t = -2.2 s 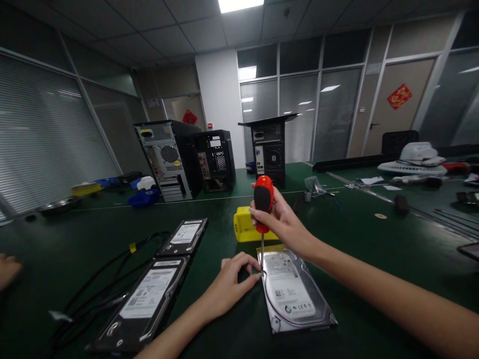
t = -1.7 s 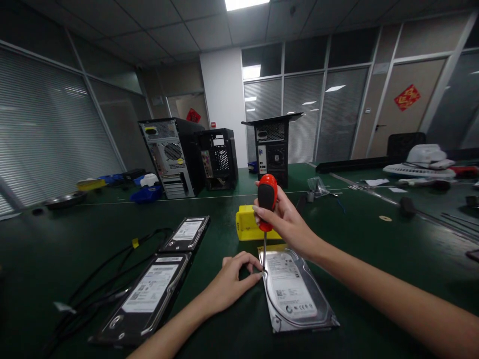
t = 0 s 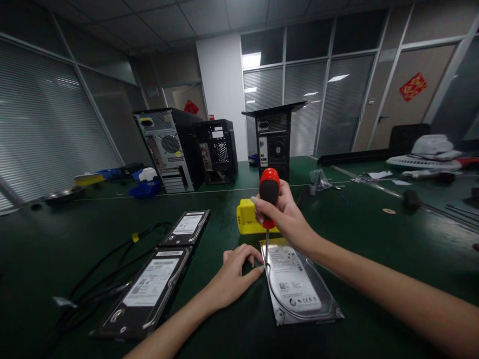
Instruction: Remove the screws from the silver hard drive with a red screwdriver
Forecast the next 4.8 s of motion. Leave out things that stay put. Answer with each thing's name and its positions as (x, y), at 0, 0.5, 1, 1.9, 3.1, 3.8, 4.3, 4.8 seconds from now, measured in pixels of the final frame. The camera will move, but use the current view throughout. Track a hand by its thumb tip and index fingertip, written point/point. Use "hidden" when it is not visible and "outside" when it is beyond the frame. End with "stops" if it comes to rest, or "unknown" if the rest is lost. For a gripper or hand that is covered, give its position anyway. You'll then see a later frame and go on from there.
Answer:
left hand: (264, 269)/(263, 264) (264, 272)/(263, 273) (263, 267)/(261, 275) (265, 270)/(265, 262) (264, 267)/(264, 266) stops
right hand: (255, 201)/(264, 186) (257, 194)/(263, 192) (268, 189)/(261, 192) (261, 192)/(267, 192) (268, 184)/(258, 192) (260, 191)/(264, 193) stops

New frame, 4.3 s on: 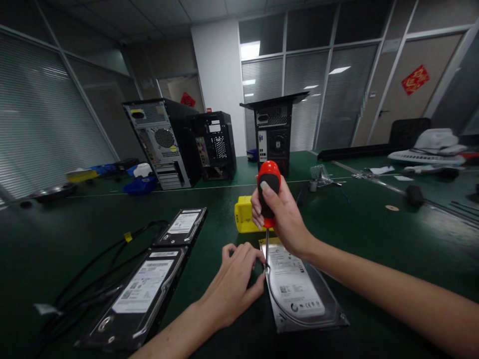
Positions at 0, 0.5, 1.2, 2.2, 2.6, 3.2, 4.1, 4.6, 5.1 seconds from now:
right hand: (261, 187)/(264, 190) (258, 187)/(262, 191) (258, 189)/(260, 190) (260, 188)/(260, 188) (261, 189)/(261, 188) (255, 197)/(262, 189) (276, 181)/(265, 187) (269, 182)/(262, 188) (267, 183)/(262, 195)

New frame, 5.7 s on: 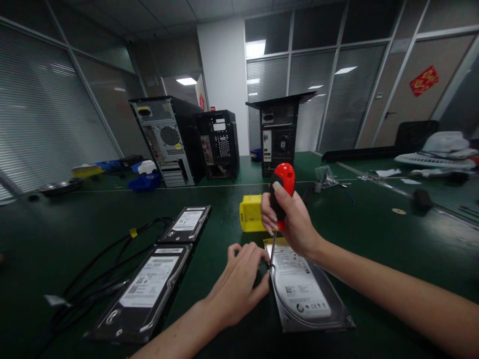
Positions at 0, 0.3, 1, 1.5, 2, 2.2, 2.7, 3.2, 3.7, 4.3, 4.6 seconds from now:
right hand: (273, 186)/(273, 197) (284, 183)/(259, 195) (283, 182)/(270, 192) (284, 182)/(270, 191) (284, 182)/(270, 190) (285, 182)/(271, 190) (282, 183)/(269, 191) stops

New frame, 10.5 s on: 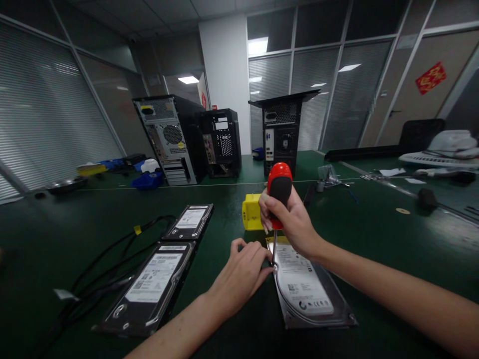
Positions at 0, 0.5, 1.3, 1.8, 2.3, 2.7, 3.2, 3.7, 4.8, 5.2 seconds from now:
right hand: (263, 197)/(269, 193) (269, 196)/(268, 188) (270, 191)/(273, 187) (272, 190)/(271, 188) (278, 186)/(268, 191) (267, 194)/(273, 190) (274, 189)/(272, 193) (269, 195)/(274, 194) (281, 187)/(269, 191) (281, 186)/(272, 192)

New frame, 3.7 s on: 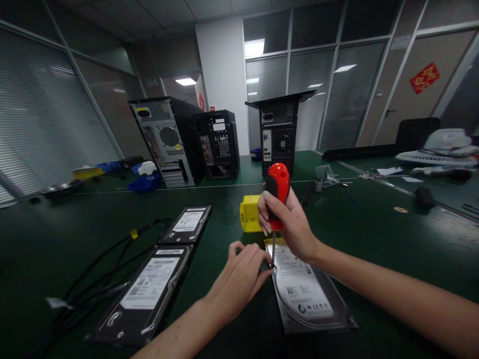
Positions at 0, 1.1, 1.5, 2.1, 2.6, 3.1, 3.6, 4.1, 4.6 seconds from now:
right hand: (266, 197)/(270, 196) (277, 190)/(266, 194) (277, 188)/(268, 195) (273, 188)/(271, 191) (276, 189)/(269, 190) (279, 186)/(270, 191) (282, 186)/(263, 187) (280, 189)/(263, 193) (273, 191)/(267, 194)

